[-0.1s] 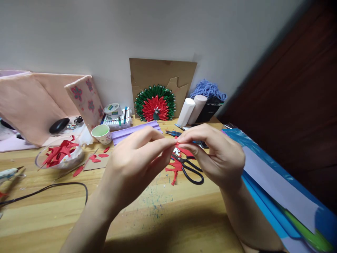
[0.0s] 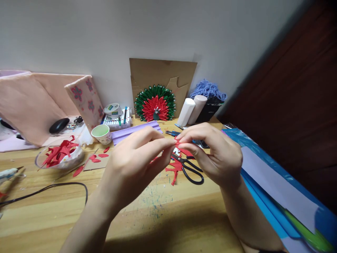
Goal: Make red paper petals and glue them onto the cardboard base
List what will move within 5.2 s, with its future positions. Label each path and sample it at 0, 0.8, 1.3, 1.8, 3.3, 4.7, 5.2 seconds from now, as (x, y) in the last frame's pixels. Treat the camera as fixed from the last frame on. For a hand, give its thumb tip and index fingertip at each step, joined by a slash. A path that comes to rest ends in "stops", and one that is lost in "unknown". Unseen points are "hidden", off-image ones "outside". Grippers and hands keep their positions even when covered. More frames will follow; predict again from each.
red paper petal: (177, 143) (177, 146) (177, 147) (175, 150) (174, 149) (178, 153) (177, 150)
left hand: (169, 148)/(180, 144) (168, 149)/(169, 147) (175, 152)/(182, 146) (176, 157)/(179, 160) (170, 157)/(179, 149) (180, 159)/(183, 153) (173, 145)/(175, 151)
right hand: (179, 146)/(178, 145) (185, 147)/(185, 148) (182, 148)/(182, 148) (181, 154)/(176, 156) (179, 150)/(180, 152) (184, 157)/(182, 162) (188, 158)/(185, 160)

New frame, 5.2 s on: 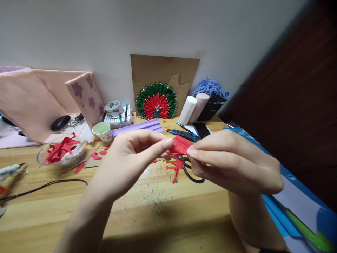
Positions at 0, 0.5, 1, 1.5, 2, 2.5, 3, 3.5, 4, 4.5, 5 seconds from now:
red paper petal: (179, 149) (181, 148) (186, 149) (184, 148) (183, 147) (179, 141) (182, 142) (181, 142) (178, 139) (181, 142) (182, 143)
left hand: (176, 143)/(177, 149) (178, 141)/(177, 150) (182, 155)/(187, 146) (181, 154)/(187, 145) (175, 151)/(180, 149) (181, 156)/(180, 138) (182, 147)/(181, 141) (181, 145)/(177, 138) (174, 144)/(178, 135) (175, 148)/(189, 143) (175, 145)/(181, 143)
right hand: (191, 157)/(188, 159) (191, 158)/(188, 161) (191, 156)/(192, 160) (191, 158)/(191, 161) (190, 155)/(189, 162) (189, 145)/(192, 147) (188, 145)/(191, 147) (185, 147)/(189, 150) (180, 140)/(185, 147) stops

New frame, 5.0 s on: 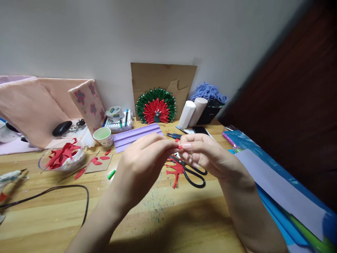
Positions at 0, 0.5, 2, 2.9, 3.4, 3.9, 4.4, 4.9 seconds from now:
red paper petal: (180, 148) (175, 143) (166, 134) (163, 133) (160, 133) (160, 133) (157, 135) (163, 134)
left hand: (174, 151)/(180, 148) (172, 147)/(174, 145) (166, 134)/(165, 134) (168, 134)/(166, 138) (165, 134)/(163, 137) (163, 133)/(162, 134) (161, 135)/(159, 137) (166, 130)/(166, 139)
right hand: (180, 146)/(182, 153) (179, 146)/(176, 143) (170, 139)/(169, 134) (173, 135)/(172, 137) (171, 137)/(169, 138) (171, 138)/(168, 138) (167, 143)/(165, 141) (170, 141)/(171, 141)

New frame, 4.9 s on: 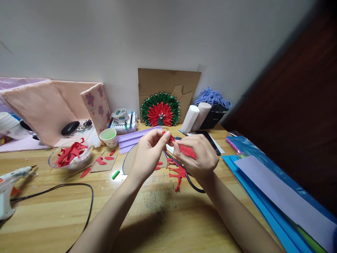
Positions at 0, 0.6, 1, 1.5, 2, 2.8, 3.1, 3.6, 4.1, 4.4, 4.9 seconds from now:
red paper petal: (169, 137) (167, 136) (166, 136) (167, 137) (171, 135) (168, 136) (168, 136) (166, 137) (164, 138) (165, 138) (162, 136)
left hand: (172, 133)/(171, 142) (173, 136)/(168, 141) (172, 134)/(169, 139) (174, 135)/(172, 141) (171, 133)/(174, 139) (170, 135)/(167, 136) (167, 133)/(165, 133) (170, 137)/(166, 136) (167, 138)/(165, 136) (164, 134)/(163, 132) (160, 131)/(157, 131)
right hand: (175, 144)/(177, 144) (175, 144)/(176, 144) (175, 144)/(174, 143) (176, 143)/(176, 144) (178, 142)/(177, 143) (177, 144)/(176, 143) (176, 144)/(175, 145) (174, 145)/(173, 145) (173, 147)/(170, 147) (173, 145)/(170, 145) (172, 142)/(168, 141)

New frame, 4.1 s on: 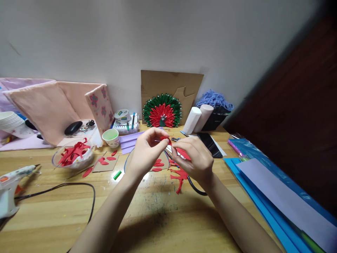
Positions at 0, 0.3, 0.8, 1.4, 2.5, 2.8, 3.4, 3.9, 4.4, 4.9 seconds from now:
left hand: (170, 139)/(168, 137) (167, 135)/(166, 134) (163, 132)/(160, 133) (159, 129)/(157, 130) (161, 135)/(166, 134) (164, 137)/(167, 134) (162, 137)/(164, 137) (163, 138)/(165, 135) (161, 138)/(161, 138) (161, 138)/(161, 139)
right hand: (175, 148)/(173, 148) (175, 147)/(173, 147) (174, 143)/(170, 143) (174, 142)/(170, 142) (176, 143)/(174, 142) (176, 143)/(175, 142) (175, 144)/(173, 142) (173, 145)/(172, 144) stops

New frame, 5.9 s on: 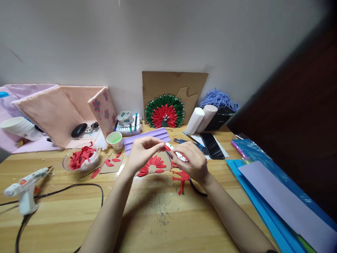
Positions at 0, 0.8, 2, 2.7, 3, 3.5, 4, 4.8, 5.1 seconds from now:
red paper petal: (168, 148) (166, 147) (178, 153) (183, 158) (184, 157) (178, 154) (161, 170) stops
left hand: (166, 145)/(165, 145) (163, 143)/(162, 138) (182, 163)/(179, 167) (177, 160)/(177, 159) (173, 160)/(176, 160) (160, 153)/(161, 146) (131, 144)/(133, 140) (128, 146)/(130, 144) (135, 150)/(135, 151)
right hand: (175, 154)/(172, 154) (174, 153)/(172, 154) (179, 153)/(176, 148) (192, 157)/(187, 156) (195, 157)/(192, 150) (181, 153)/(182, 154) (166, 170)/(165, 170) (167, 168)/(166, 170) (167, 173)/(164, 170)

